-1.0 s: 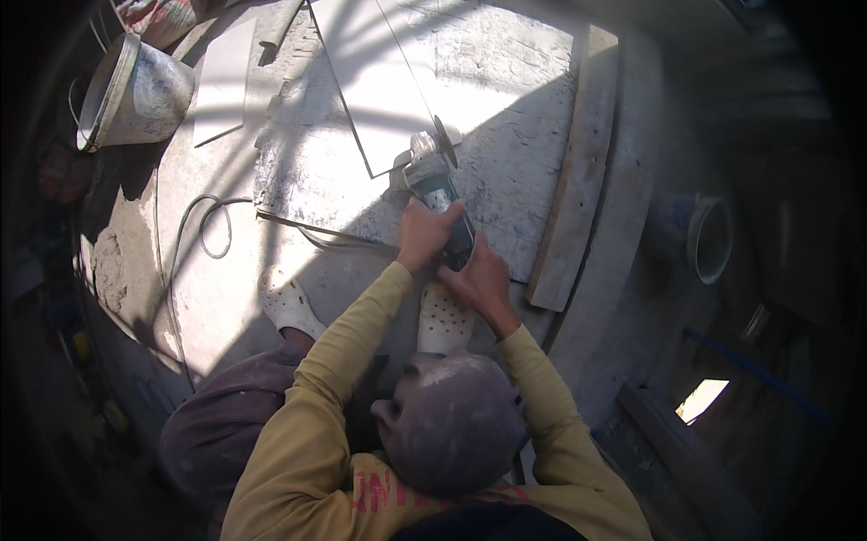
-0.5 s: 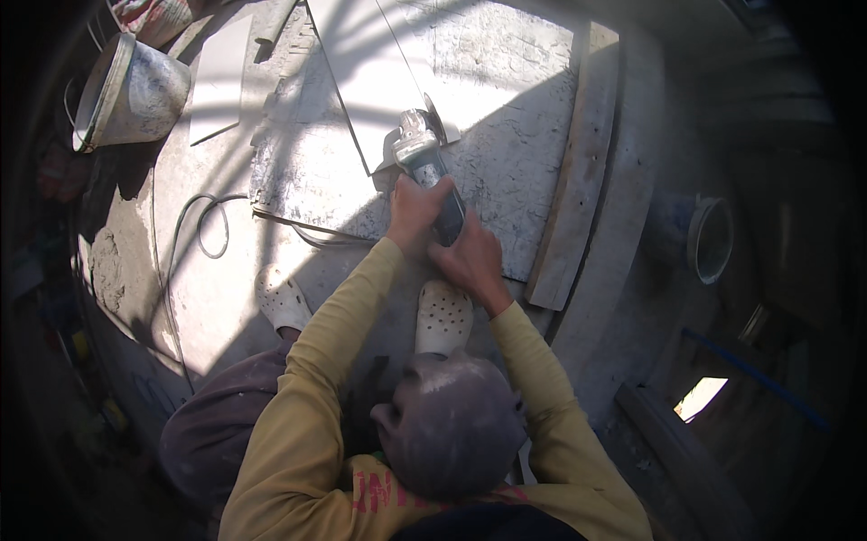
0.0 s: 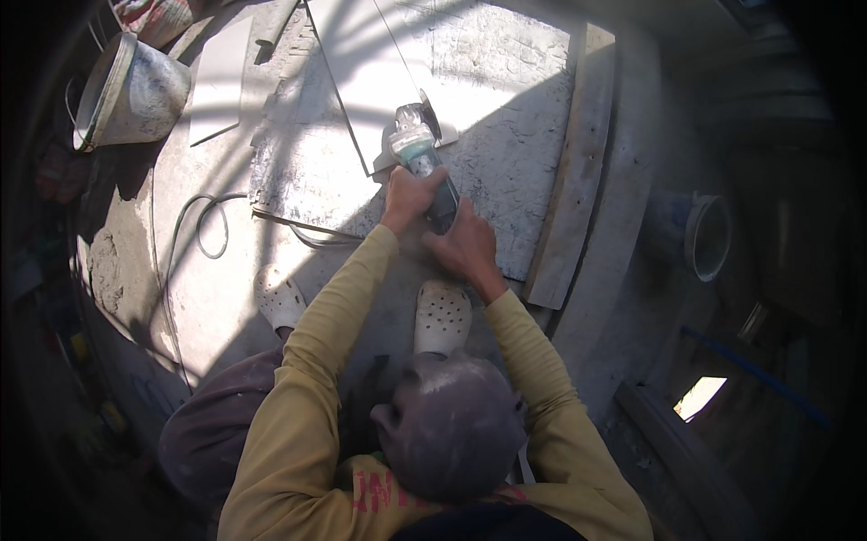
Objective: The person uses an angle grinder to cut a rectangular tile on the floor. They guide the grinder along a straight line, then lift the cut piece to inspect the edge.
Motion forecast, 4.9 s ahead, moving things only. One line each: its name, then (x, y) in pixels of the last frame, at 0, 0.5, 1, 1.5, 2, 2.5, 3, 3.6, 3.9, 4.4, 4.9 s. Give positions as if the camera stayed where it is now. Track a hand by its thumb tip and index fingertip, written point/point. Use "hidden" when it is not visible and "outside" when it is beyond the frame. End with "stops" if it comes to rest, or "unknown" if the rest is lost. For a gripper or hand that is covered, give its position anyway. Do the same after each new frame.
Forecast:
teal and grey angle grinder: (423, 164) (432, 188) (428, 179) (432, 191) (424, 170) (429, 185) (429, 181) (428, 181) (430, 181) (363, 174) (277, 204)
left hand: (445, 170)/(422, 180) (455, 198)/(428, 202) (451, 186)/(436, 194) (457, 199)/(430, 201) (449, 179)/(426, 184) (455, 193)/(429, 194) (454, 192)/(431, 193) (451, 190)/(426, 192) (455, 191)/(433, 190) (372, 180)/(382, 179) (313, 202)/(295, 207)
right hand: (428, 236)/(456, 212) (434, 260)/(464, 229) (433, 253)/(463, 226) (438, 264)/(468, 238) (431, 243)/(460, 218) (435, 257)/(464, 234) (434, 255)/(464, 230) (433, 255)/(463, 226) (432, 255)/(464, 225) (366, 254)/(387, 219) (317, 259)/(330, 211)

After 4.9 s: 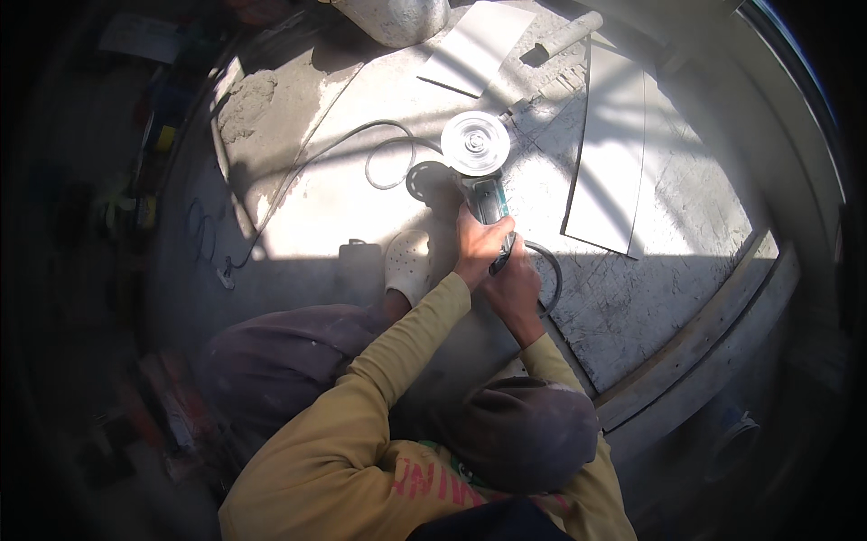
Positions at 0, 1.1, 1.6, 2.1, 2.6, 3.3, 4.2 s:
teal and grey angle grinder: (485, 199) (435, 132) (425, 134) (420, 131) (421, 131) (442, 137) (442, 137)
narrow white tile strip: (652, 156) (652, 156) (652, 156) (645, 161) (642, 155) (664, 164) (685, 196)
left hand: (510, 219)/(488, 208) (447, 148)/(440, 140) (436, 146)/(423, 141) (429, 146)/(407, 136) (423, 147)/(399, 137) (585, 191)/(577, 171) (710, 216)/(708, 216)
right hand: (478, 264)/(515, 235) (495, 265)/(513, 239) (555, 261)/(574, 248) (632, 226)/(641, 232) (632, 220)/(642, 219) (645, 257)/(644, 259) (692, 309)/(731, 304)

